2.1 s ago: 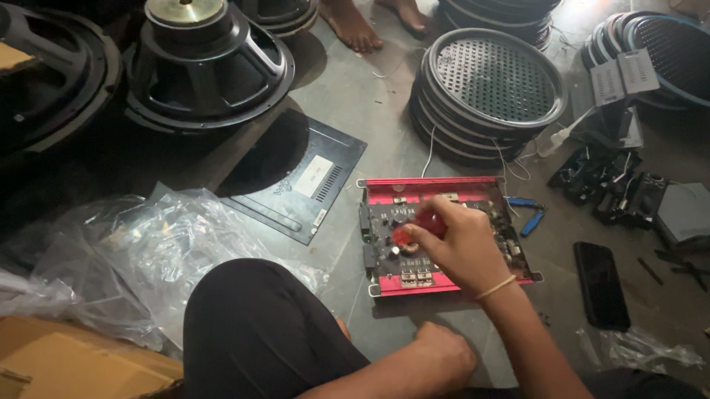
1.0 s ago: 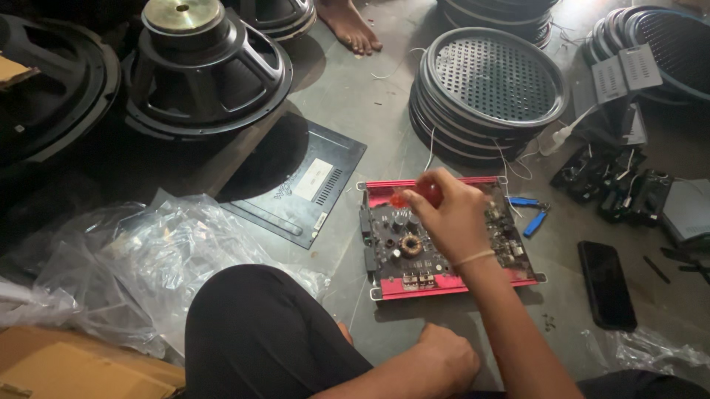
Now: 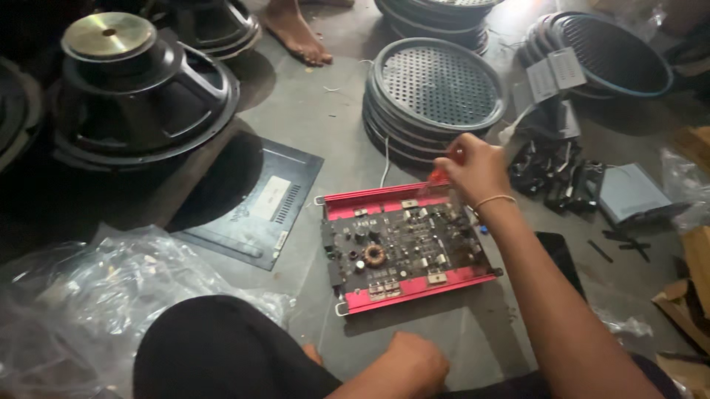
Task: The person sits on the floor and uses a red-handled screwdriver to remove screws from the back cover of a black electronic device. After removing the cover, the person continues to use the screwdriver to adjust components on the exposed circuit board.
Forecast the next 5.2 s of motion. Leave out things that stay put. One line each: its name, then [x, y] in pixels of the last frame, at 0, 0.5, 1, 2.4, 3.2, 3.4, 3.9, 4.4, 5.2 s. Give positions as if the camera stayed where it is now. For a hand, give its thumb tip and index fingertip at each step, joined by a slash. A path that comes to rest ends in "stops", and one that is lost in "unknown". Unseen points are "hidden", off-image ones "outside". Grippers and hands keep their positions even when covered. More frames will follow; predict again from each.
red-handled screwdriver: [438, 176] [483, 172] [482, 180] [490, 262] [388, 273] [384, 259] [375, 251] [384, 261] [374, 236]
right hand: [437, 161]/[453, 154] [486, 163]/[498, 157] [483, 169]/[495, 161] [499, 253]/[509, 242] [396, 270]/[399, 255] [394, 258]/[401, 245] [382, 246]/[390, 233] [388, 254]/[396, 241] [376, 226]/[386, 218]

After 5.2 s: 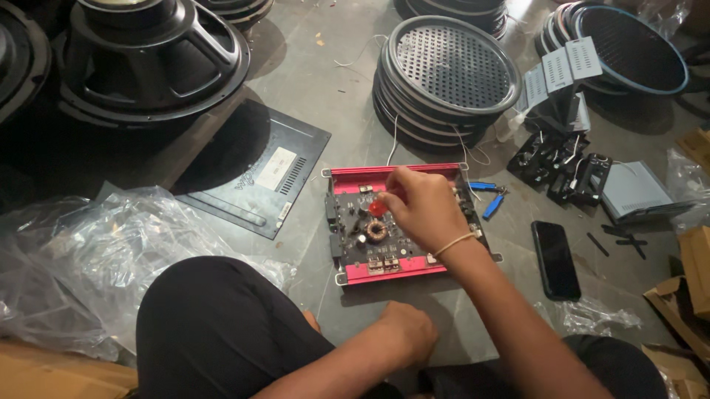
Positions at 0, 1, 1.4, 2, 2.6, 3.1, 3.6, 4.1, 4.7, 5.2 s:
red-handled screwdriver: [379, 207] [391, 232] [486, 235] [468, 207] [425, 188] [435, 217] [439, 198] [448, 195] [435, 184] [422, 180]
right hand: [382, 198]/[392, 190] [399, 217]/[405, 212] [511, 226]/[515, 224] [477, 196]/[486, 196] [435, 178]/[443, 177] [442, 209]/[451, 206] [447, 183]/[458, 183] [459, 182]/[470, 184] [441, 176]/[451, 177] [430, 170]/[440, 170]

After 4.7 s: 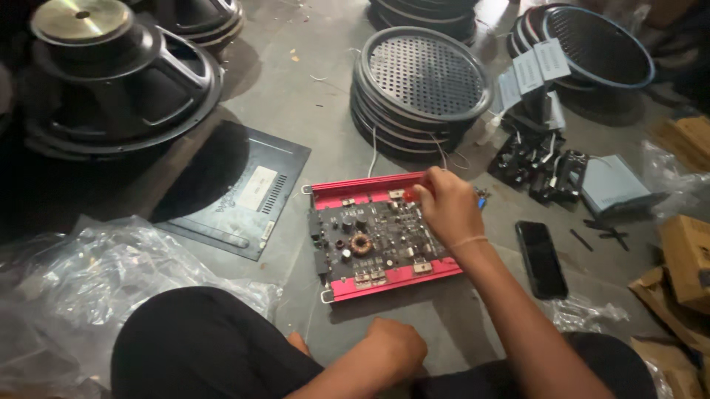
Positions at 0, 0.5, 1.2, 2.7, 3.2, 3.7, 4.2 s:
red-handled screwdriver: [410, 195] [397, 192] [416, 199] outside outside outside [516, 245]
left hand: [408, 377]/[406, 363] [404, 382]/[406, 364] [400, 365]/[401, 358] unknown
right hand: [416, 186]/[426, 187] [404, 182]/[414, 181] [422, 191]/[433, 189] outside outside outside [521, 246]/[538, 223]

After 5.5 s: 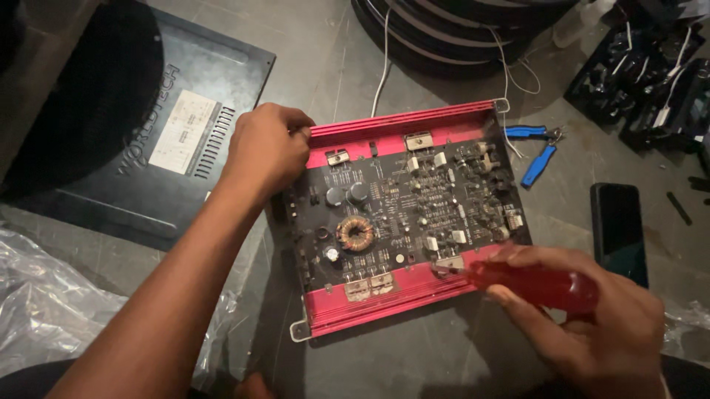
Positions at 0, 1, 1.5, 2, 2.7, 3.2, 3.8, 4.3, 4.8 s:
red-handled screwdriver: [505, 278] [502, 287] [492, 271] [489, 279] [505, 271] [458, 296] [485, 277] [483, 286] [416, 325]
right hand: [496, 288]/[516, 249] [494, 290]/[513, 259] [490, 288]/[515, 256] [487, 289]/[508, 259] [505, 279]/[529, 254] [449, 310]/[476, 279] [488, 289]/[504, 263] [477, 310]/[490, 276] [419, 348]/[434, 306]

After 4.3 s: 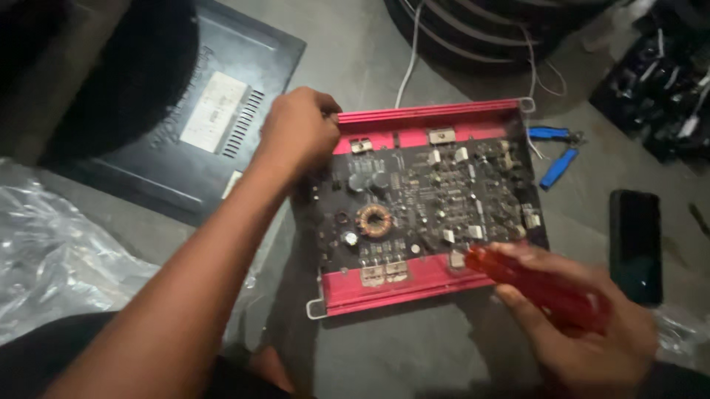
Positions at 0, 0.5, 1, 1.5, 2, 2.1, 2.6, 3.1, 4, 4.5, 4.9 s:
red-handled screwdriver: [505, 273] [437, 307] [475, 284] [512, 273] [520, 267] [513, 266] [513, 258] [516, 269] [509, 273] [498, 276] [500, 274]
right hand: [498, 296]/[513, 264] [438, 330]/[456, 289] [481, 311]/[493, 272] [509, 289]/[529, 258] [519, 278]/[544, 249] [510, 278]/[537, 247] [506, 274]/[534, 239] [510, 282]/[535, 251] [508, 291]/[529, 256] [495, 294]/[518, 259] [499, 292]/[523, 259]

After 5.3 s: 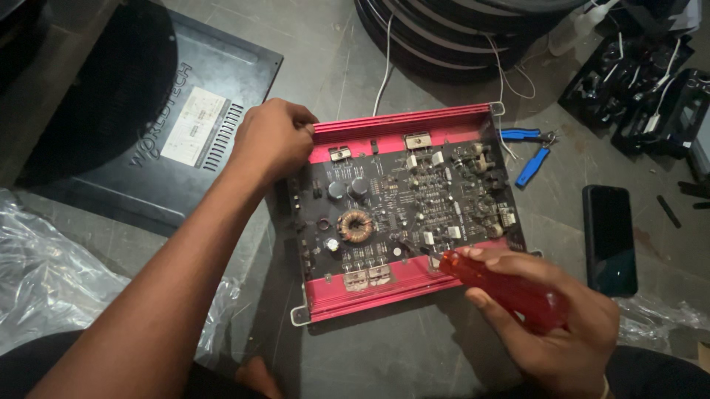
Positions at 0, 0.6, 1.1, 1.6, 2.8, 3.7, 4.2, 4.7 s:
red-handled screwdriver: [476, 276] [487, 274] [493, 267] [504, 275] [490, 276] [490, 277] [510, 266] [505, 271]
right hand: [474, 292]/[493, 257] [485, 288]/[504, 254] [496, 282]/[514, 252] [505, 286]/[519, 255] [494, 288]/[506, 255] [496, 291]/[508, 256] [516, 277]/[529, 249] [507, 279]/[521, 251]

